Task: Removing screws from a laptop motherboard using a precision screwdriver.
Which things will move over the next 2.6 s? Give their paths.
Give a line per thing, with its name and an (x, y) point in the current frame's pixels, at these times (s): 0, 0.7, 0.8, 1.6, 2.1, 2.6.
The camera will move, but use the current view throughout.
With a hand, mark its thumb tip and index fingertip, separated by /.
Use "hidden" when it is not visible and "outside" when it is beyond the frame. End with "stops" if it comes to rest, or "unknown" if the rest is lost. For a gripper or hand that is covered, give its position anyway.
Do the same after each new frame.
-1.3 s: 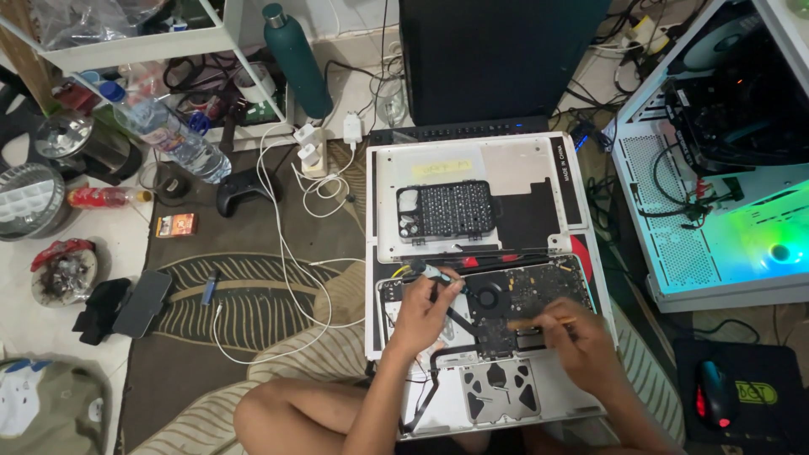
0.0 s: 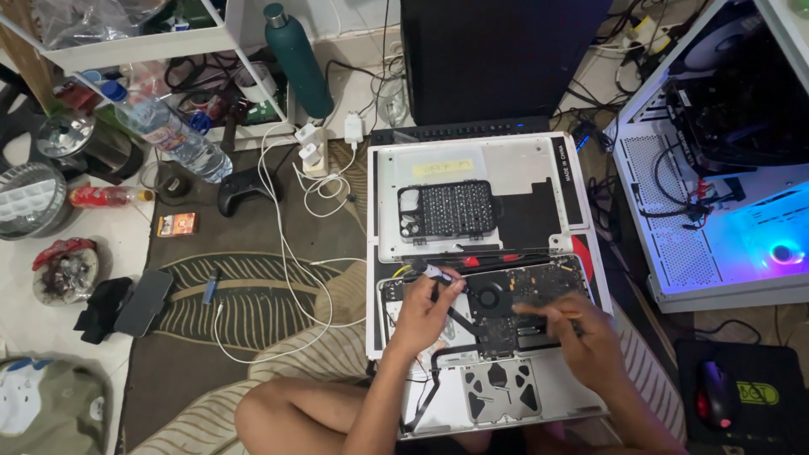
orange-handled brush: (541, 311) (544, 308) (541, 325) (534, 309) (512, 304) (504, 308)
left hand: (459, 286)/(461, 281) (458, 287)/(443, 304) (458, 286)/(453, 291) (458, 286)/(461, 282) (445, 282)/(454, 277) (447, 282)/(454, 278)
right hand: (551, 317)/(545, 321) (554, 315)/(545, 319) (550, 319)/(544, 325) (541, 328)/(529, 312) (528, 340)/(513, 315) (529, 334)/(506, 317)

